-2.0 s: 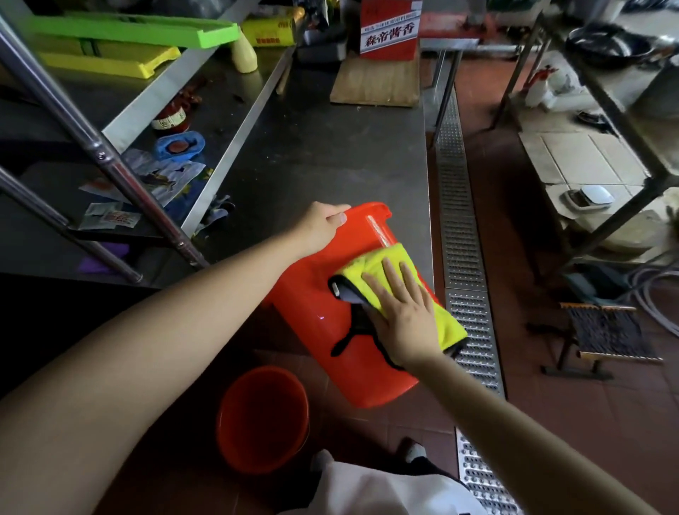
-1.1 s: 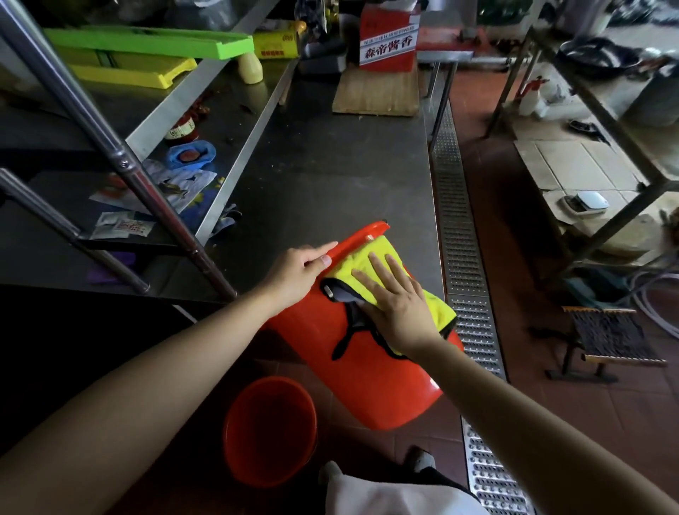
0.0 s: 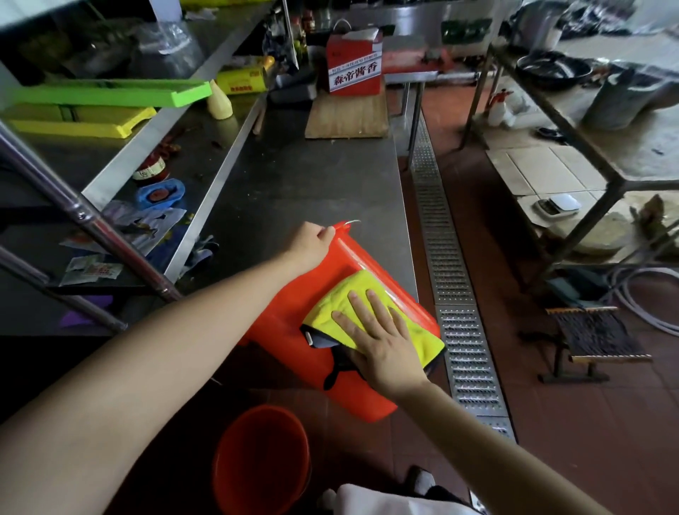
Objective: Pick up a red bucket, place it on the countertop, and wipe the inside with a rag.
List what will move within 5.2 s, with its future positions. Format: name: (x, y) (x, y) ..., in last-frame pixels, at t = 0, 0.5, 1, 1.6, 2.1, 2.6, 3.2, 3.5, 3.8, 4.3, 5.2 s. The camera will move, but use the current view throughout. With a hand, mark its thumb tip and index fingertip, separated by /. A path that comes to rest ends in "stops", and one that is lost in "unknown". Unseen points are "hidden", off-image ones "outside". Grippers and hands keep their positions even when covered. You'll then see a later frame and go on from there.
red plastic bucket: (342, 321) (350, 295) (350, 297) (342, 285) (353, 258) (353, 259) (353, 253) (349, 261) (352, 256) (354, 257) (358, 247)
yellow and gray rag: (369, 325) (350, 271) (341, 283) (349, 258) (349, 238) (344, 242) (342, 265) (376, 220) (361, 263) (377, 257) (390, 249)
left hand: (330, 228)/(320, 252) (313, 228)/(307, 225) (339, 209)/(332, 223) (331, 205)/(324, 216) (320, 197)/(320, 207) (313, 208)/(300, 203) (311, 210)/(303, 219) (309, 211)/(301, 220) (307, 214)/(298, 226) (309, 215)/(300, 219) (312, 215)/(312, 189)
right hand: (348, 349)/(339, 310) (325, 290)/(315, 258) (319, 305)/(308, 272) (323, 271)/(320, 246) (324, 256)/(317, 232) (314, 260)/(307, 235) (326, 293)/(304, 269) (352, 221)/(351, 202) (344, 288)/(325, 263) (357, 279)/(346, 253) (372, 271)/(358, 250)

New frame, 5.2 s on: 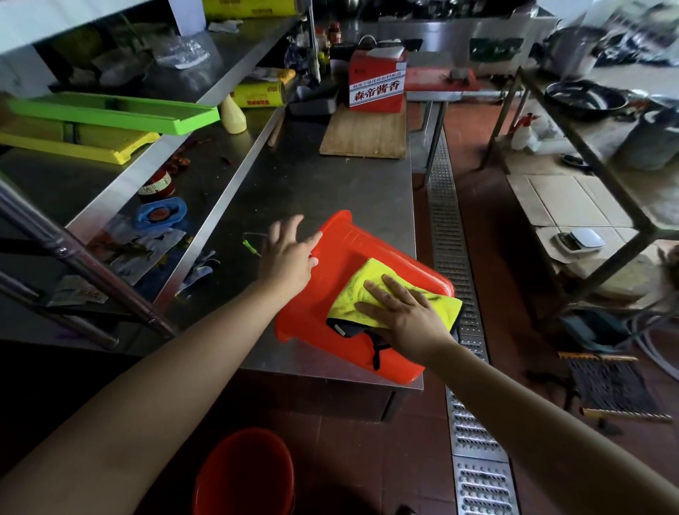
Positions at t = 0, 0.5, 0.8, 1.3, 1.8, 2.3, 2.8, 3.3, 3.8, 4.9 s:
red plastic bucket: (359, 298) (359, 298) (358, 294) (353, 297) (359, 300) (350, 301) (348, 303) (346, 307) (341, 307) (347, 305)
yellow and gray rag: (393, 305) (402, 285) (387, 310) (399, 326) (344, 300) (399, 334) (349, 290) (373, 295) (402, 316) (421, 316)
left hand: (313, 259)/(315, 231) (311, 257)/(319, 229) (309, 260)/(316, 232) (302, 258)/(313, 232) (304, 256)/(315, 235) (304, 261)/(312, 238) (296, 269)/(304, 245) (292, 279)/(299, 252) (287, 288)/(293, 259) (292, 275)/(298, 249)
right hand: (371, 327)/(358, 301) (378, 294)/(375, 267) (380, 337)/(356, 311) (394, 353)/(371, 328) (328, 320)/(308, 295) (394, 356)/(370, 331) (332, 313)/(318, 287) (353, 316)/(341, 290) (390, 337)/(379, 311) (406, 330)/(398, 303)

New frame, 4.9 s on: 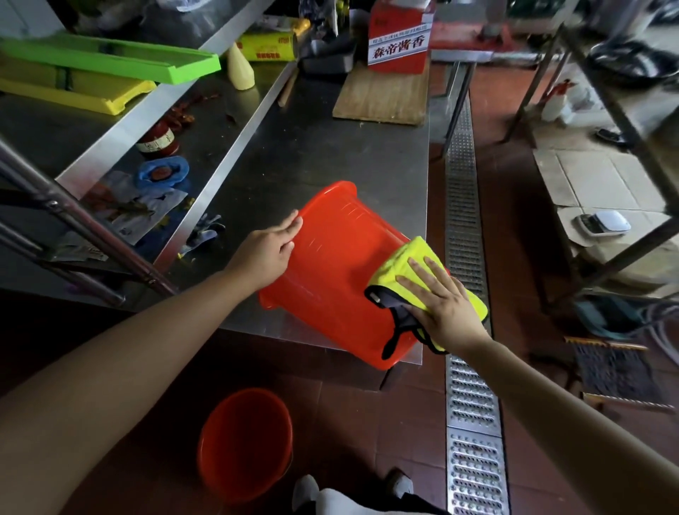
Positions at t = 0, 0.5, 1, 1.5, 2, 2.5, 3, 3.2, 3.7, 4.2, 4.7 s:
red plastic bucket: (348, 276) (349, 262) (360, 258) (363, 256) (347, 266) (330, 291) (330, 287) (330, 287) (331, 282) stops
yellow and gray rag: (424, 292) (429, 281) (450, 295) (442, 289) (401, 251) (376, 253) (339, 240) (370, 238) (348, 232) (347, 242) (369, 247)
left hand: (293, 243)/(300, 215) (412, 341)/(373, 289) (431, 331)/(400, 275) (417, 295)/(398, 228) (332, 241)/(312, 228) (302, 278)/(278, 238) (307, 313)/(302, 277) (309, 313)/(303, 280) (309, 308)/(304, 277) stops
right hand: (408, 306)/(401, 277) (428, 289)/(427, 263) (458, 301)/(456, 271) (436, 295)/(441, 266) (385, 256)/(379, 228) (353, 260)/(351, 230) (296, 236)/(313, 216) (341, 232)/(345, 214) (330, 231)/(329, 218) (327, 249)/(326, 227) (362, 247)/(350, 224)

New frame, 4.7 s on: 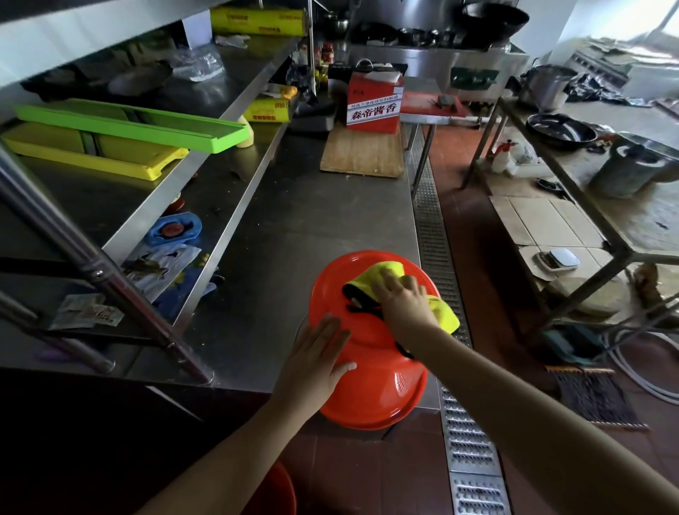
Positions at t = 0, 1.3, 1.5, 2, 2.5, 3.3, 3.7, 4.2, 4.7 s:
yellow and gray rag: (399, 299) (407, 343) (392, 321) (378, 277) (425, 336) (346, 284) (347, 267) (418, 279) (422, 334)
left hand: (355, 365)/(346, 330) (358, 362)/(344, 332) (360, 363)/(349, 330) (358, 353)/(342, 327) (360, 353)/(347, 323) (309, 361)/(319, 347) (347, 345)/(343, 321) (351, 352)/(341, 326) (352, 351)/(343, 325)
right hand: (393, 299)/(378, 278) (388, 344)/(359, 324) (362, 337)/(343, 320) (351, 281)/(341, 272) (414, 337)/(377, 322) (322, 294)/(302, 291) (306, 276)/(311, 269) (412, 269)/(390, 250) (429, 346)/(413, 311)

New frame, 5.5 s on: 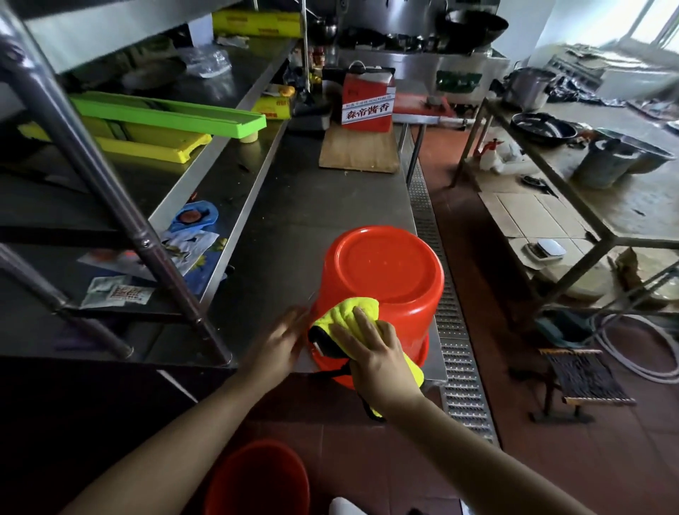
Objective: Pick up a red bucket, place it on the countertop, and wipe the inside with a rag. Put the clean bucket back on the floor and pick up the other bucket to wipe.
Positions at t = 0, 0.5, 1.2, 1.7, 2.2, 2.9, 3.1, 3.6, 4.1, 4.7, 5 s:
red plastic bucket: (378, 301) (378, 301) (378, 301) (378, 301) (367, 305) (397, 287) (392, 310) (399, 350) (405, 392) (390, 445) (387, 460)
yellow and gray rag: (359, 345) (306, 352) (262, 344) (272, 349) stops
left hand: (300, 340)/(309, 315) (244, 366)/(245, 353) (228, 384)/(223, 371) (254, 333)/(252, 323) (357, 269)/(323, 239) (369, 261)/(351, 260) (354, 289)/(348, 294) (405, 385)/(366, 330) (415, 382)/(408, 302) (393, 497)/(401, 430) outside/(397, 471)
right hand: (361, 359)/(336, 325) (306, 359)/(281, 331) (250, 345)/(242, 324) (275, 294)/(274, 289) (389, 272)/(411, 230) (474, 240)/(465, 255) (465, 269)/(453, 275) (426, 375)/(433, 309) (439, 419)/(439, 363) (492, 362)/(493, 373) (439, 357)/(448, 366)

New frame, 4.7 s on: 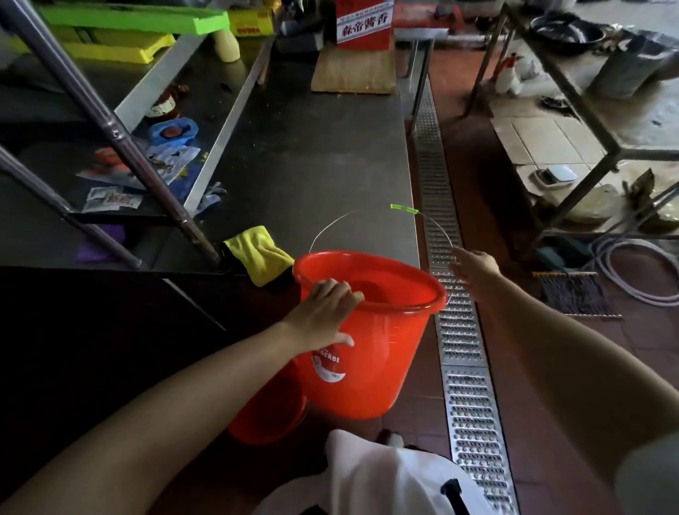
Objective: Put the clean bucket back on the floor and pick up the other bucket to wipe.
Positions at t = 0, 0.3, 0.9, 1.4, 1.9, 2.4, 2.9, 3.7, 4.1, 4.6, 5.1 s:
red plastic bucket: (363, 331) (359, 341) (388, 360) (378, 403) (364, 394) (361, 379) (374, 383) stops
red plastic bucket: (267, 406) (267, 406) (267, 406) (267, 406) (267, 406) (267, 406) (267, 406) (262, 393) (263, 396) (246, 406) (242, 400)
left hand: (348, 350)/(355, 300) (339, 378)/(354, 334) (350, 378)/(351, 331) (350, 391)/(356, 367) (344, 396)/(351, 384) (345, 383)/(351, 373) (316, 405)/(322, 400) (222, 395)/(217, 386) (227, 391)/(228, 387) (195, 387)/(198, 389) (158, 366)/(177, 377)
right hand: (449, 251)/(450, 262) (394, 242)/(401, 249) (394, 345)/(390, 352) (387, 379)/(387, 386) (379, 393)/(377, 390) (378, 378)/(377, 384) (355, 401)/(358, 397) (298, 391)/(294, 397) (300, 388)/(298, 388) (297, 386)/(292, 395) (310, 367)/(310, 381)

